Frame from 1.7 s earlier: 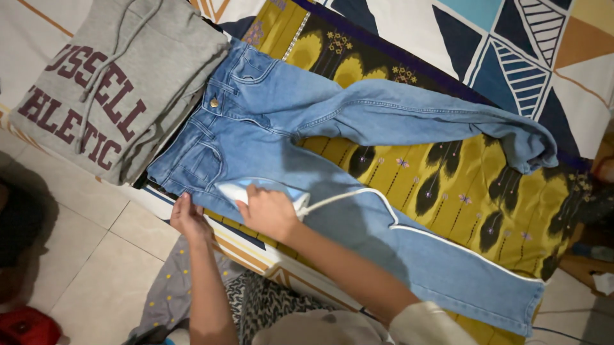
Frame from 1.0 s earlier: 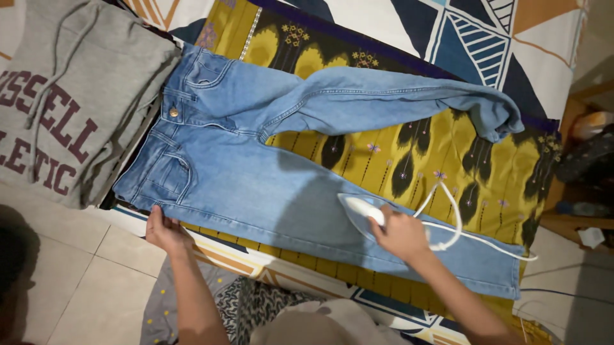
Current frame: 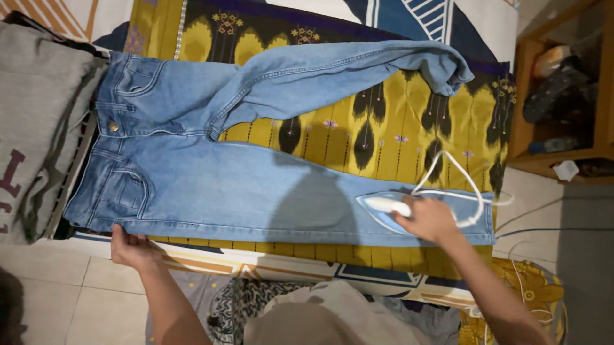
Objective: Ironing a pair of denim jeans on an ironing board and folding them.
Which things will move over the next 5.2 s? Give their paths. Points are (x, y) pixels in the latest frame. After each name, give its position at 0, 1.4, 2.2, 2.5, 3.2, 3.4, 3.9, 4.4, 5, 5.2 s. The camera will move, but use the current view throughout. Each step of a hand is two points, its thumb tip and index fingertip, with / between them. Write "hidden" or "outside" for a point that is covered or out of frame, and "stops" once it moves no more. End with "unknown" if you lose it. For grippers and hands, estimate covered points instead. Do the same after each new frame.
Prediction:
blue and white clothes iron: (401, 211) (370, 205) (444, 199) (390, 205) (481, 135) (469, 140) (458, 162) stops
light blue denim jeans: (225, 151) (225, 151) (225, 151) (225, 151) (225, 151) (225, 151) (235, 154) (232, 155) (240, 177) (240, 177)
left hand: (112, 225)/(120, 228) (105, 222)/(117, 234) (110, 228)/(122, 213) (118, 226)/(123, 215) (121, 220)/(124, 224) (125, 209)/(115, 210) (121, 206)/(127, 199) (134, 212)/(110, 194) (138, 236)/(90, 249) (198, 171)/(165, 157)
right hand: (395, 215)/(405, 207) (362, 212)/(374, 205) (443, 208)/(449, 194) (378, 216)/(391, 207) (456, 146)/(471, 140) (438, 157)/(452, 145) (453, 215)/(489, 216) (493, 235)/(504, 240) (493, 280)/(520, 288) (452, 202)/(462, 189)

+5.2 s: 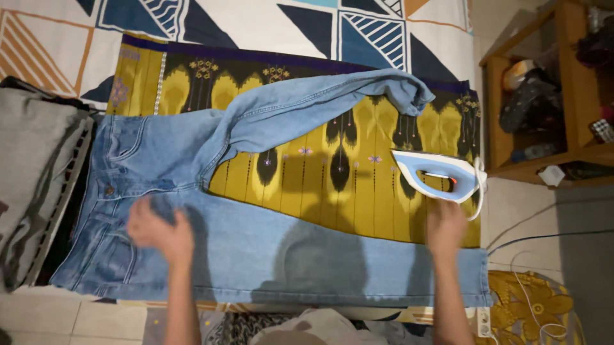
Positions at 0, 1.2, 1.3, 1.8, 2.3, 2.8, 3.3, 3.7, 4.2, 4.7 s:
blue and white clothes iron: (436, 175) (437, 108) (447, 120) stops
light blue denim jeans: (223, 208) (230, 189) (231, 191) (235, 174) (238, 181) (237, 186) (245, 187) (250, 191) (249, 193) (252, 196)
left hand: (178, 211)/(143, 201) (207, 166)/(205, 160) (211, 169)/(207, 160) (209, 170)/(212, 149) (202, 171)/(200, 159) (211, 176)/(214, 161) (214, 187)/(222, 169) (220, 192)/(228, 176) (220, 198)/(230, 181) (230, 203)/(235, 189)
right hand: (436, 216)/(444, 203) (409, 119)/(414, 114) (401, 107)/(405, 101) (415, 75)/(415, 62) (412, 200)/(414, 190) (455, 173)/(464, 178) (534, 143)/(539, 147) (484, 174)/(483, 173) (471, 182)/(481, 176) (479, 170)/(482, 180)

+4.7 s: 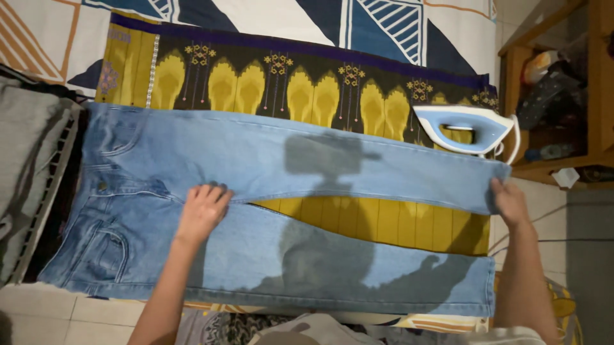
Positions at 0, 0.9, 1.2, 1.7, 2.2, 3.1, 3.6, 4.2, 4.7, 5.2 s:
blue and white clothes iron: (463, 128) (463, 128) (463, 128) (463, 99) (394, 159) (323, 156) (313, 164) (296, 162) (258, 154) (252, 144)
left hand: (225, 206)/(231, 192) (228, 209)/(230, 194) (226, 209)/(228, 197) (243, 209)/(249, 190) (252, 209)/(251, 199) (242, 214)/(245, 202) (198, 199)/(185, 187) (181, 198)/(175, 185) (121, 136)/(97, 138) (121, 139)/(105, 133)
right hand: (492, 179)/(494, 190) (450, 181)/(472, 170) (461, 159)/(475, 152) (459, 121)/(458, 114) (388, 159)/(397, 151) (309, 161)/(321, 153) (305, 170)/(317, 158) (299, 167)/(306, 153) (266, 162)/(271, 146) (258, 150)/(267, 138)

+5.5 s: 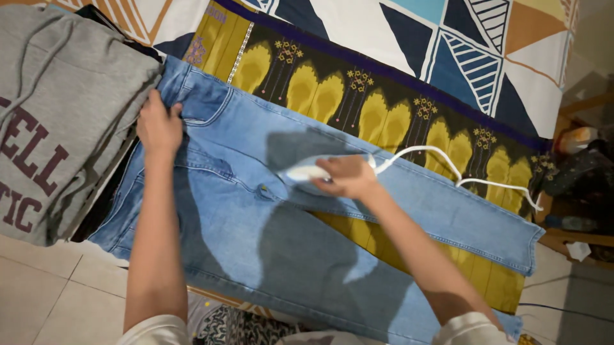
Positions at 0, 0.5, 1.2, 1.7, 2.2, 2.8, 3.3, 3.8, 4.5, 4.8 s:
blue and white clothes iron: (326, 175) (259, 142) (416, 197) (284, 169) (323, 186) (287, 146) (445, 208) (341, 180) (443, 215) (338, 183)
left hand: (179, 106)/(159, 99) (167, 126)/(151, 115) (265, 193)/(260, 179) (253, 196)/(243, 194) (251, 197)/(245, 193) (252, 198)/(241, 196) (248, 199)/(238, 197) (247, 195)/(239, 195) stops
right hand: (313, 181)/(319, 169) (240, 140)/(253, 129) (412, 196)/(419, 186) (269, 168)/(280, 158) (310, 201)/(312, 188) (270, 141)/(282, 138) (443, 205)/(450, 196) (327, 175)/(333, 168) (433, 215)/(440, 204) (319, 179)/(326, 173)

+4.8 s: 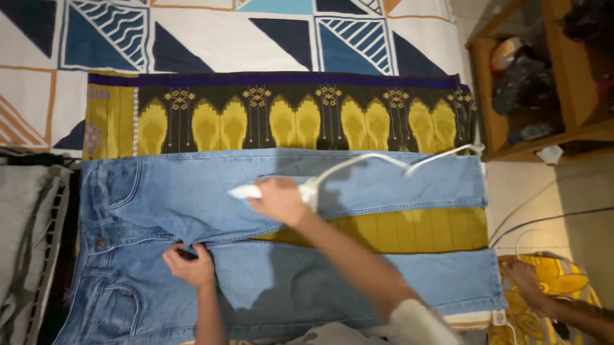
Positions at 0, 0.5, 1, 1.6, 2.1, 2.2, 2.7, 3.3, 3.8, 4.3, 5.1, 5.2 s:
blue and white clothes iron: (271, 195) (367, 173) (287, 188) (380, 179) (288, 199) (260, 201) (337, 184) (307, 183) (328, 177) (341, 200) (357, 189) (363, 186)
left hand: (191, 241)/(183, 247) (187, 243)/(179, 248) (183, 239)/(176, 251) (186, 244)/(176, 250) (188, 244)/(178, 248) (188, 244)/(178, 248) (186, 245)/(176, 249) (185, 245)/(175, 249) (184, 246)/(175, 250) (185, 245)/(175, 249) (173, 243)/(166, 253) (173, 243)/(164, 253)
right hand: (249, 199)/(256, 190) (361, 178)/(365, 164) (280, 190)/(289, 181) (374, 182)/(377, 172) (273, 202)/(277, 194) (235, 206)/(245, 193) (323, 190)/(331, 176) (287, 184)/(296, 177) (312, 181)/(320, 168) (328, 215)/(330, 202) (346, 191)/(361, 186) (350, 192)/(362, 186)

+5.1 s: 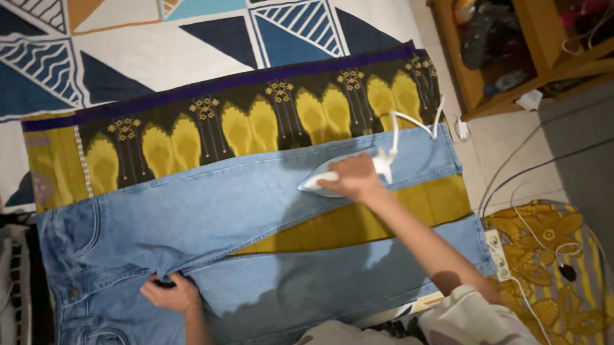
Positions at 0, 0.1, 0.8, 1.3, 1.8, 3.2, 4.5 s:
blue and white clothes iron: (342, 176) (347, 172) (382, 162) (408, 149) (409, 81) (387, 98) (387, 98)
light blue denim jeans: (224, 255) (224, 255) (224, 255) (224, 255) (224, 255) (224, 255) (256, 208)
left hand: (166, 266)/(162, 277) (165, 266)/(160, 278) (165, 264)/(162, 277) (167, 268)/(162, 277) (169, 266)/(162, 274) outside (45, 214)/(4, 224)
right hand: (323, 183)/(339, 175) (327, 183)/(339, 174) (364, 164)/(372, 150) (380, 150)/(395, 139) (394, 84)/(400, 75) (471, 266)/(485, 261) (473, 142)/(467, 136)

